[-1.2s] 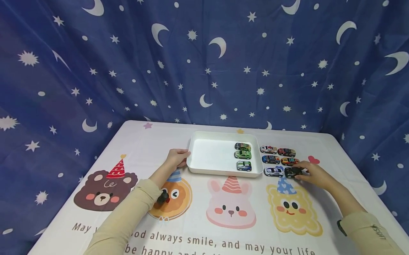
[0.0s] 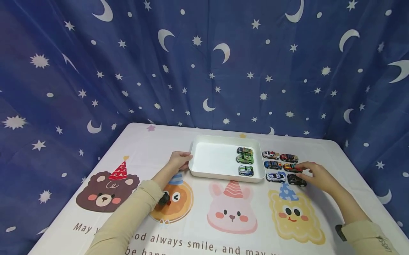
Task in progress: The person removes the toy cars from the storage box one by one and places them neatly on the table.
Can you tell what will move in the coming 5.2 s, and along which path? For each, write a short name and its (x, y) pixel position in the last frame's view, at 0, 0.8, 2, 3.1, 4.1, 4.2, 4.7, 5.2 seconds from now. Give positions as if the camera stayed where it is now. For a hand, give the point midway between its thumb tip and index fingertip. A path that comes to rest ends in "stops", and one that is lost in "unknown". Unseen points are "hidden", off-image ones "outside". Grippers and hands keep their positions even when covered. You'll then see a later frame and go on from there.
dark green and black toy car: (245, 151) (245, 151) (245, 151) (243, 151) (245, 149) (245, 148) (251, 147) (259, 148)
right hand: (294, 171) (275, 159) (248, 146) (242, 151) (243, 149) (244, 149) (250, 148) (257, 149)

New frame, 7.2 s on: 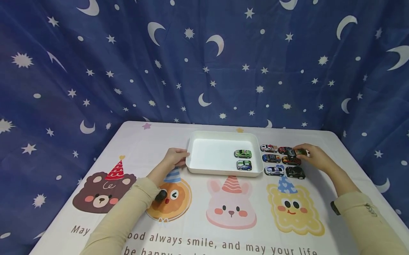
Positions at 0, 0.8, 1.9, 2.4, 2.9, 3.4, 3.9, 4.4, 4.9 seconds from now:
dark green and black toy car: (298, 152) (308, 154) stops
right hand: (294, 152) (308, 155) (260, 147) (242, 152) (243, 153) (244, 153) (242, 152) (245, 151) (251, 151)

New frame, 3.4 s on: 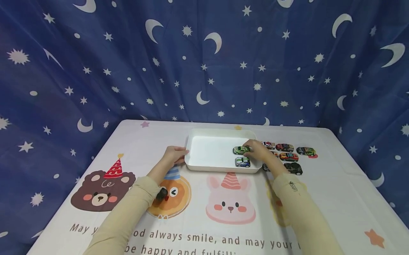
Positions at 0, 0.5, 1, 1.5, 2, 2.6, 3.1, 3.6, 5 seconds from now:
bright green toy car: (242, 150) (241, 149) (242, 147) (247, 146) (261, 150) (289, 155) (309, 158) (313, 159) (309, 159)
right hand: (242, 151) (240, 150) (243, 148) (249, 148) (263, 151) (291, 156) (309, 158) (314, 159) (313, 158)

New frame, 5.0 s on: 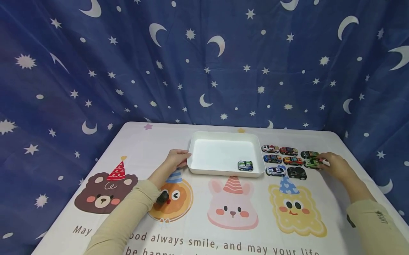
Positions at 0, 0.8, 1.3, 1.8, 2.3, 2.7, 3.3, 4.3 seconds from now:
right hand: (317, 162) (303, 155) (288, 157) (274, 159) (260, 159) (253, 160) (244, 165) (244, 165)

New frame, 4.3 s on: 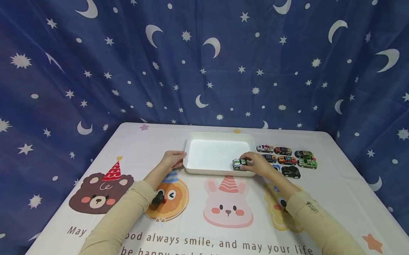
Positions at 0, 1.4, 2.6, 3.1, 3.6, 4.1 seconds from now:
white, green and blue toy car: (241, 164) (260, 170) (310, 166) (313, 170) (311, 173) hidden
right hand: (239, 164) (260, 170) (309, 167) (312, 171) (310, 174) unknown

